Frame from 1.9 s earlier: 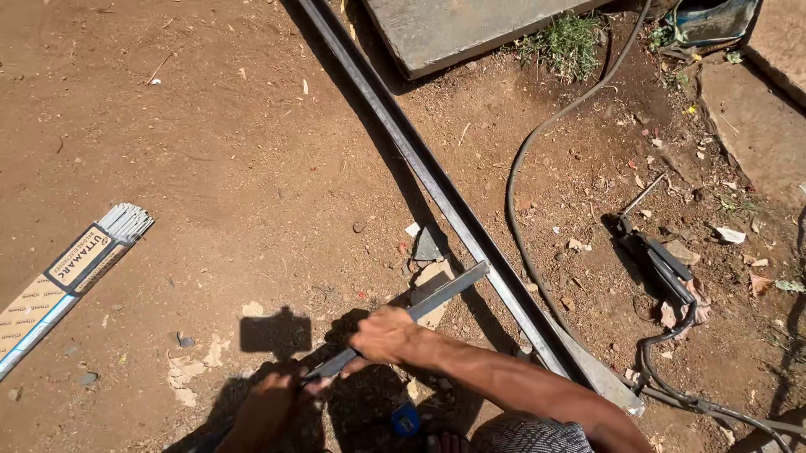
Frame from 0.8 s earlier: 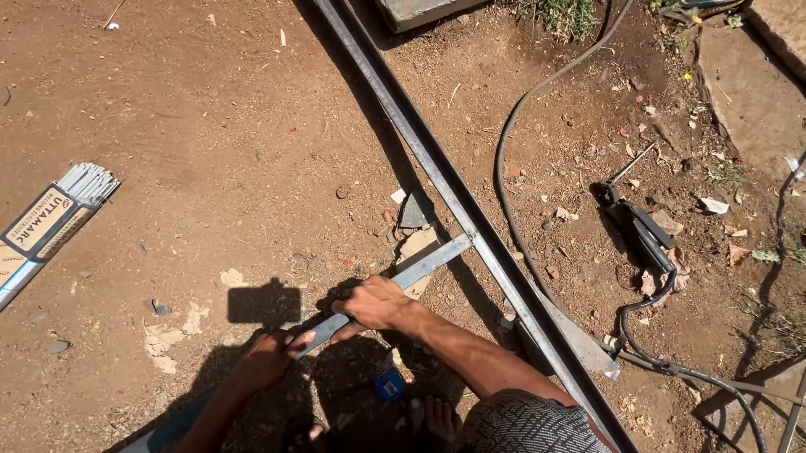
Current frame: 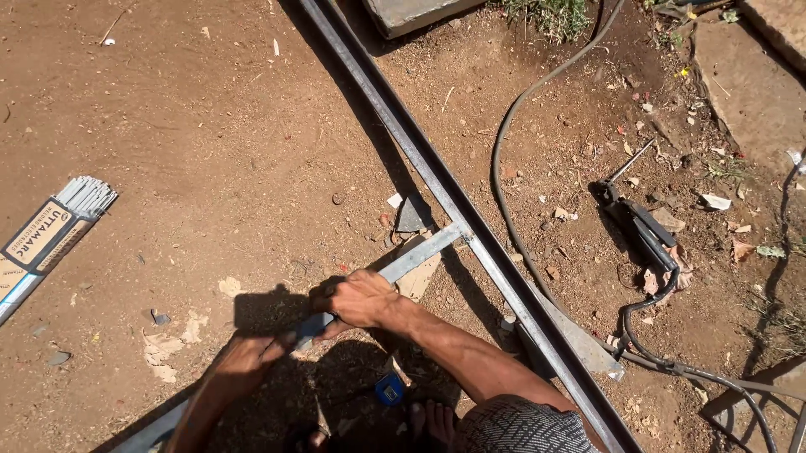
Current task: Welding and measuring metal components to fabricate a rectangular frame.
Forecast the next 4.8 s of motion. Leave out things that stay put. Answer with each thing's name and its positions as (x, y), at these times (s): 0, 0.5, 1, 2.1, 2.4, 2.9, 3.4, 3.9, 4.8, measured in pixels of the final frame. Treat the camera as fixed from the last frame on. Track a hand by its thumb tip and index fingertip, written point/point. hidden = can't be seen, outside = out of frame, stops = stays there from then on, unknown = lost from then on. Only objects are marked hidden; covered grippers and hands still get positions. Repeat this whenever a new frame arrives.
flat grey steel bar: (315, 326) (322, 334) (321, 332) (323, 335) (324, 335) (326, 334) (331, 338) (345, 333) (348, 332)
black welding electrode holder with rod: (642, 229) (642, 229) (642, 229) (642, 229) (642, 229) (642, 229) (642, 229) (642, 229) (638, 207)
left hand: (287, 333)/(285, 354) (300, 347)/(286, 368) (303, 340)/(274, 368) (306, 344)/(299, 359) (302, 347)/(310, 345) (305, 345)/(312, 342) (314, 348)/(296, 377) (313, 352)/(297, 386) (319, 351)/(303, 382)
right hand: (330, 338)/(325, 304) (339, 353)/(343, 319) (339, 346)/(336, 312) (343, 346)/(339, 312) (344, 348)/(342, 314) (345, 348)/(344, 313) (349, 352)/(354, 318) (630, 255)/(651, 243) (667, 208)/(667, 211)

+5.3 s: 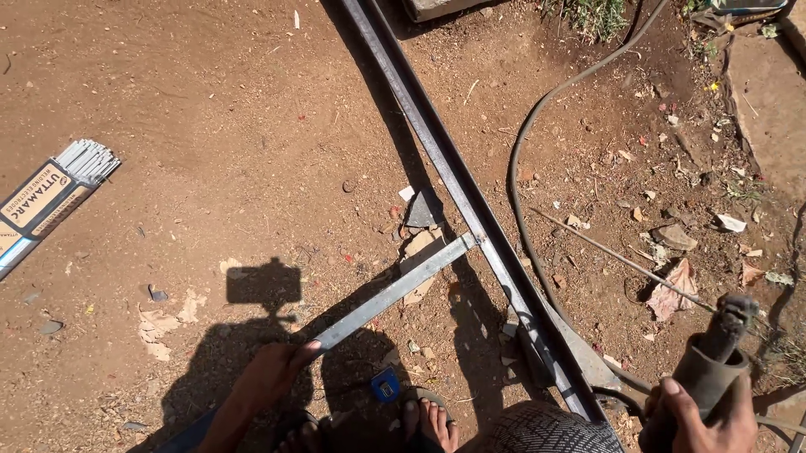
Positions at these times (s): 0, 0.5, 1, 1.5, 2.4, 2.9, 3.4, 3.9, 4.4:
black welding electrode holder with rod: (712, 362) (574, 345) (581, 341) (565, 361) (560, 351) (561, 351) (572, 347) (588, 331) (560, 352)
right hand: (668, 372)/(713, 347) (564, 370)/(623, 330) (564, 370)/(621, 331) (600, 381)/(614, 349) (552, 373)/(602, 338) (551, 375)/(605, 338) (559, 372)/(613, 336) (571, 358)/(624, 332) (556, 368)/(595, 344)

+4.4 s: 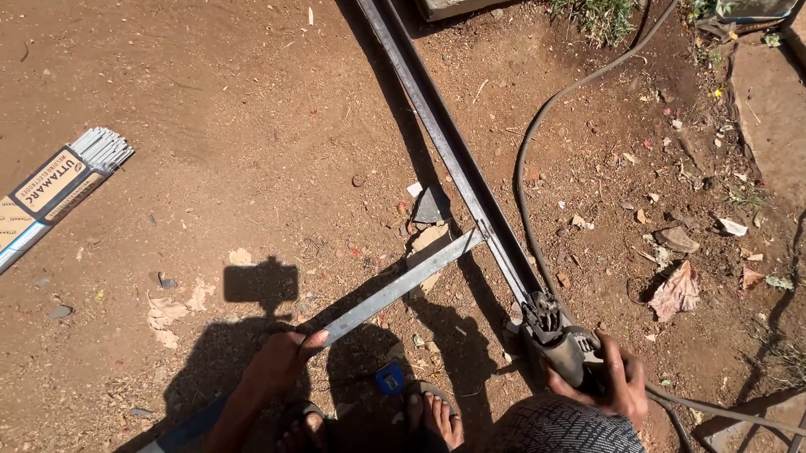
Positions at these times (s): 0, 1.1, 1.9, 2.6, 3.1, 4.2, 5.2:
flat grey steel bar: (346, 322) (346, 323) (345, 322) (345, 321) (347, 319) (343, 321) (312, 322)
left hand: (321, 335)/(295, 370) (321, 336)/(294, 368) (320, 335)/(295, 367) (321, 334)/(296, 365) (322, 336)/(297, 367) (320, 334)/(300, 363) (300, 329)/(301, 322)

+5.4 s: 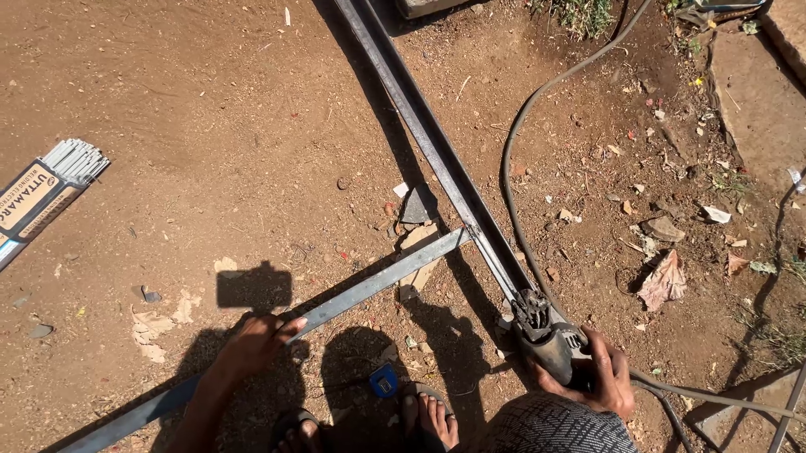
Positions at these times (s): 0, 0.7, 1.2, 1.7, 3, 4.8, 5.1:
flat grey steel bar: (302, 326) (301, 325) (301, 325) (300, 327) (142, 357) stops
black welding electrode holder with rod: (550, 344) (542, 343) (540, 340) (543, 342) (674, 355) hidden hidden
left hand: (295, 328)/(284, 337) (295, 326)/(283, 341) (297, 326)/(287, 334) (294, 327)/(288, 336) (361, 377)/(366, 344) unknown
right hand: (539, 366)/(588, 330) (536, 363)/(580, 328) (536, 364)/(580, 328) (559, 354)/(584, 330) (650, 373)/(716, 342) unknown

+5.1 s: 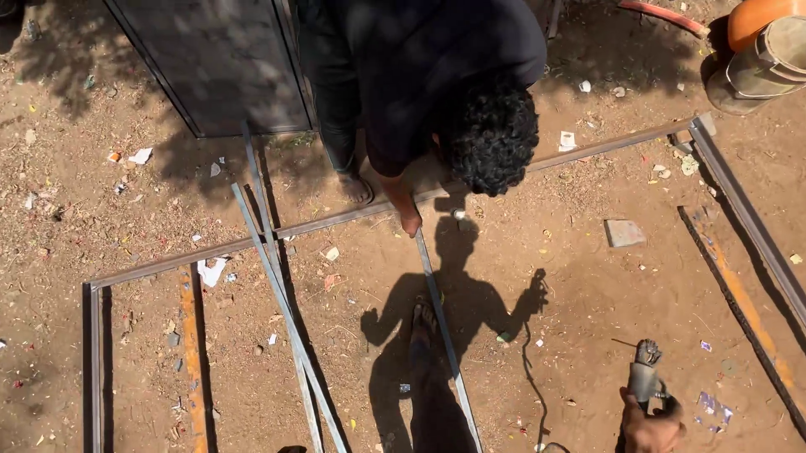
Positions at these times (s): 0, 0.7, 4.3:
flat grey steel bar: (446, 333) (446, 333) (414, 236)
black welding electrode holder with rod: (645, 377) (561, 310) (539, 294)
blue tape measure: hidden (363, 257) (382, 228)
right hand: (626, 394)/(669, 398) (544, 297)/(562, 294) (420, 253)/(423, 255)

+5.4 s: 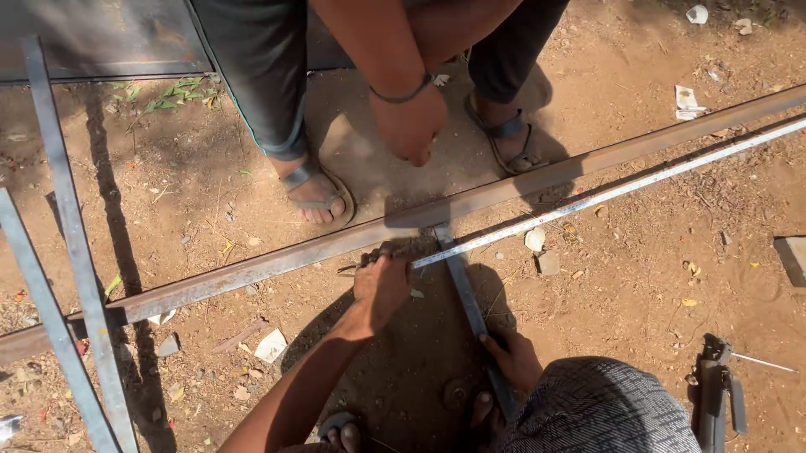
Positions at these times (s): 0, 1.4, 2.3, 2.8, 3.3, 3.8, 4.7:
flat grey steel bar: (476, 317) (472, 329) (468, 336) stops
blue tape measure: (395, 264) (384, 236) (389, 244) (386, 238) (385, 238) (386, 239) (390, 245)
left hand: (411, 269)/(404, 268) (396, 241)/(388, 237) (398, 251)/(391, 241) (395, 251)/(386, 235) (396, 249)/(385, 233) (397, 247)/(385, 235) (404, 251)/(389, 242)
right hand: (483, 339)/(487, 333) (470, 318)/(464, 313) (466, 326)/(462, 318) stops

